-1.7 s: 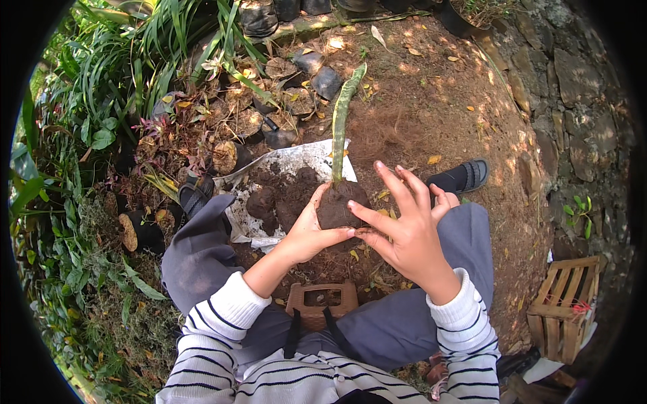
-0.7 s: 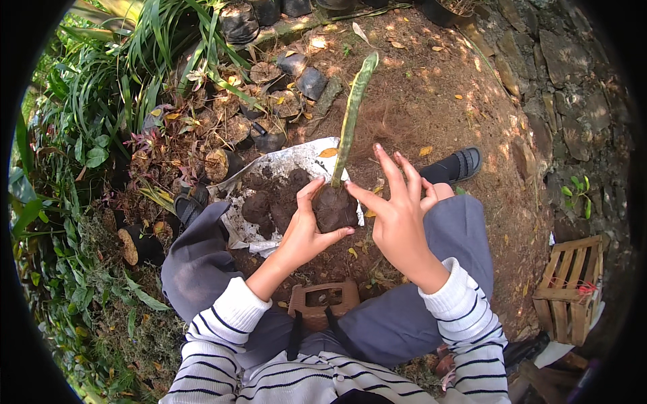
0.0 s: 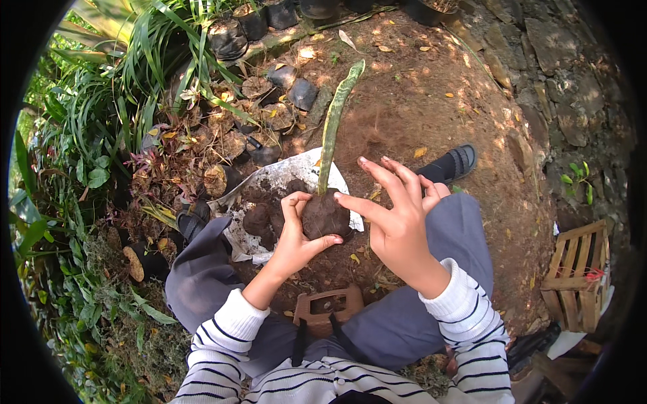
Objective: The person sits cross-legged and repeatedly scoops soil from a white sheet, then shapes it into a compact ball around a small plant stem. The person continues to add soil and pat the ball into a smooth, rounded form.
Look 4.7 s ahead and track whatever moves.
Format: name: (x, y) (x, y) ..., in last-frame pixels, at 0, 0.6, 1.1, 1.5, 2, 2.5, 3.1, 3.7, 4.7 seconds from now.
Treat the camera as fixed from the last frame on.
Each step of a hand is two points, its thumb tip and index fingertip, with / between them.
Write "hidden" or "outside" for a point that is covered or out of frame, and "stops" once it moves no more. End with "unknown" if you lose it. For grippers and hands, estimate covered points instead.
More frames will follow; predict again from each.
soil ball with snake plant leaf: (325, 215) (314, 209) (313, 211) (319, 219) (322, 222) (323, 223) (310, 217) (302, 210) (308, 203)
left hand: (340, 240)/(311, 193) (291, 198)/(309, 186) (307, 207)/(308, 185) (296, 197)/(310, 187) (300, 198)/(315, 190) (304, 198)/(321, 193) (298, 194)/(315, 193) (278, 188)/(306, 185) (280, 188)/(302, 178)
right hand: (371, 215)/(339, 208) (368, 231)/(325, 215) (370, 225)/(327, 210) (362, 224)/(324, 202) (365, 221)/(326, 208) (362, 223)/(324, 206) (350, 233)/(313, 221) (336, 234)/(299, 224) (345, 230)/(301, 221)

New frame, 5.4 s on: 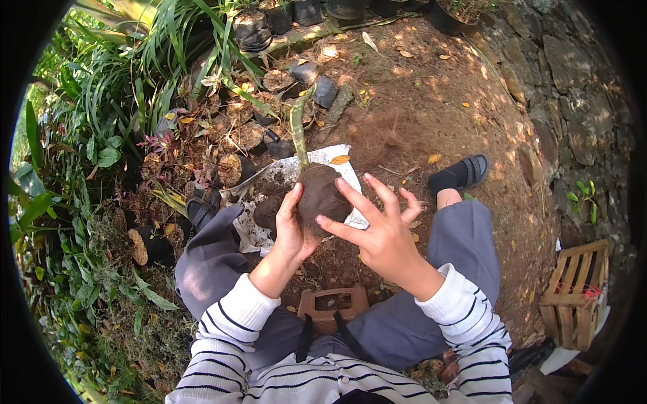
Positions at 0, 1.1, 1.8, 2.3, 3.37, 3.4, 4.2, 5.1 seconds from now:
soil ball with snake plant leaf: (321, 198) (321, 211) (335, 221) (326, 211) (316, 213) (315, 212) (317, 212) (328, 218)
left hand: (290, 182)/(323, 174) (284, 186)/(333, 176) (311, 196)/(345, 185) (303, 184)/(340, 182) (288, 185)/(328, 186) (285, 184)/(327, 184) (283, 186)/(331, 178) (310, 192)/(331, 183)
right hand: (358, 231)/(324, 226) (364, 234)/(335, 217) (378, 220)/(343, 206) (373, 227)/(336, 212) (341, 250)/(314, 245) (345, 247)/(316, 242) (361, 234)/(321, 227) (366, 219)/(328, 203)

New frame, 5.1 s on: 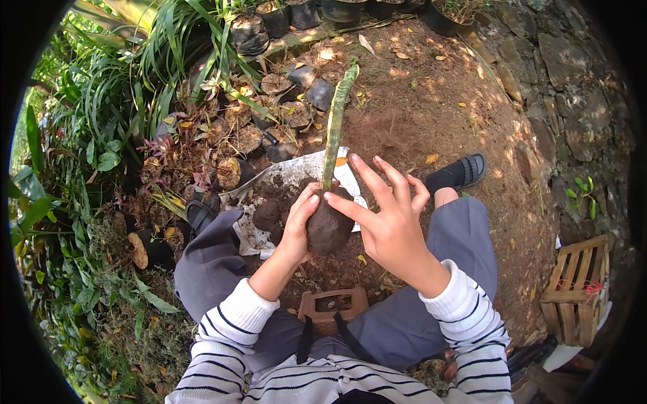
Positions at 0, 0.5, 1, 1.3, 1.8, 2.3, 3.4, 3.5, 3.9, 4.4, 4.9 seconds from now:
soil ball with snake plant leaf: (329, 217) (326, 233) (319, 229) (323, 202) (311, 202) (289, 185) (243, 200) (242, 200) (242, 199) (245, 200) (260, 196)
left hand: (310, 192)/(331, 183) (287, 196)/(345, 191) (279, 190)/(340, 191) (291, 184)/(324, 177) (286, 175)/(317, 174) (254, 167)/(289, 154) (207, 179)/(241, 170) (206, 179)/(241, 170) (205, 180)/(240, 169) (208, 179)/(244, 167) (230, 173)/(259, 170)
right hand: (366, 218)/(328, 203) (366, 213)/(333, 208) (369, 214)/(334, 206) (366, 214)/(328, 195) (353, 222)/(313, 206) (366, 194)/(337, 168) (316, 221)/(311, 206) (318, 217)/(315, 204) (307, 213)/(300, 201) (311, 212)/(310, 209) (313, 197)/(310, 189)

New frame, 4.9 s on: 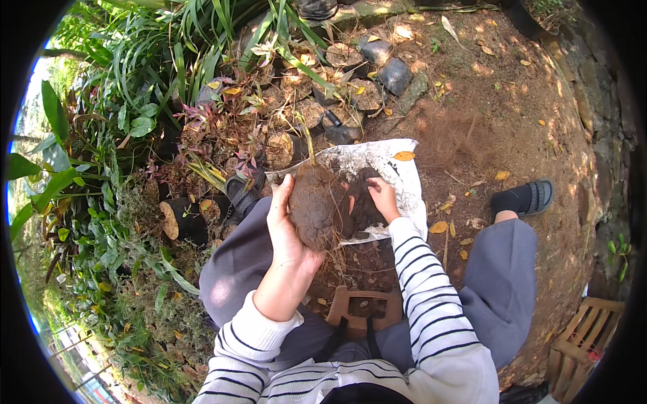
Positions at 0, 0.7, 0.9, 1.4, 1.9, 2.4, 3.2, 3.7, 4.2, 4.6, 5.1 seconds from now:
soil ball with snake plant leaf: (317, 206) (383, 199) (399, 226) (398, 219) (409, 218) (411, 222) (396, 229) (389, 225) (381, 221) (384, 222) (388, 224)
left hand: (281, 174)/(319, 171) (361, 174)/(384, 167) (380, 187)/(400, 183) (398, 221)/(397, 177) (414, 254)/(391, 159) (404, 228)/(393, 159) (398, 228)/(392, 169) (389, 209)/(382, 167) (369, 190)/(371, 173) (369, 192)/(372, 180) (374, 199)/(378, 182)
right hand: (369, 188)/(366, 179) (452, 190)/(448, 153) (420, 254)/(415, 235) (430, 265)/(417, 252) (459, 251)/(430, 236) (463, 254)/(433, 240) (451, 252)/(426, 235) (415, 276)/(402, 264) (402, 268)/(379, 254) (401, 271)/(377, 255) (433, 255)/(398, 239)

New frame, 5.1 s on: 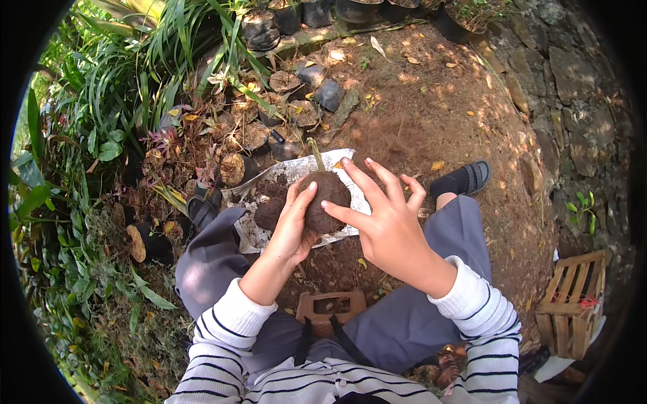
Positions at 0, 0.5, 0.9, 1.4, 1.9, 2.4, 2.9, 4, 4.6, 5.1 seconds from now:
soil ball with snake plant leaf: (325, 201) (329, 201) (325, 199) (328, 200) (332, 207) (333, 212) (332, 202) (273, 180) (276, 188) (280, 188)
left hand: (310, 183)/(315, 174) (324, 197)/(317, 167) (324, 193)/(315, 166) (314, 191)/(315, 165) (315, 204)/(327, 166) (341, 232)/(325, 173) (352, 219)/(325, 176) (256, 160)/(269, 156) (256, 170)/(272, 168) (261, 172)/(277, 171)
right hand: (367, 218)/(332, 204) (378, 216)/(346, 200) (357, 242)/(327, 233) (382, 218)/(345, 207) (386, 216)/(350, 196) (383, 212)/(351, 188) (380, 209)/(347, 190) (353, 242)/(346, 238) (326, 218)/(325, 196) (323, 218)/(319, 210)

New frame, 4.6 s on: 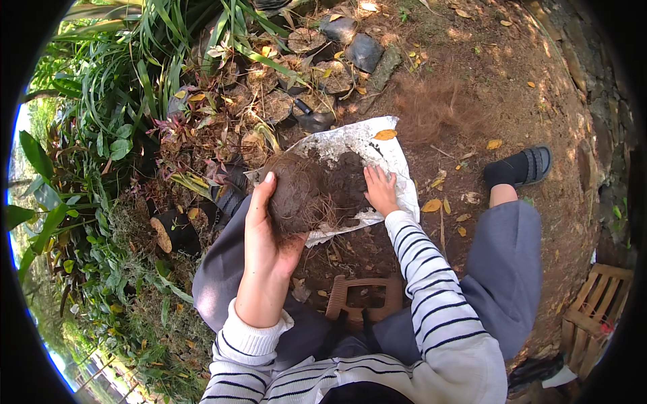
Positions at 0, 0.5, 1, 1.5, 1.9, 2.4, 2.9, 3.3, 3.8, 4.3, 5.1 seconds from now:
soil ball with snake plant leaf: (294, 194) (299, 195) (311, 194) (334, 185) (376, 246) (360, 235) (367, 235) (357, 233) (364, 237) (371, 245) (355, 235)
left hand: (264, 176)/(288, 166) (271, 178)/(295, 169) (280, 171)/(310, 162) (302, 165)/(342, 157) (350, 208)/(388, 210) (337, 207)/(366, 202) (335, 205)/(375, 201) (327, 206)/(365, 202) (337, 211)/(368, 198) (352, 216)/(383, 211) (324, 207)/(370, 201)
right hand: (365, 194)/(364, 170) (362, 194)/(357, 185) (369, 182)/(366, 174) (418, 190)/(402, 175) (393, 281)/(370, 270) (390, 270)/(359, 257) (404, 270)/(374, 257) (380, 277)/(352, 266) (395, 274)/(352, 263) (415, 266)/(375, 260) (388, 276)/(360, 267)

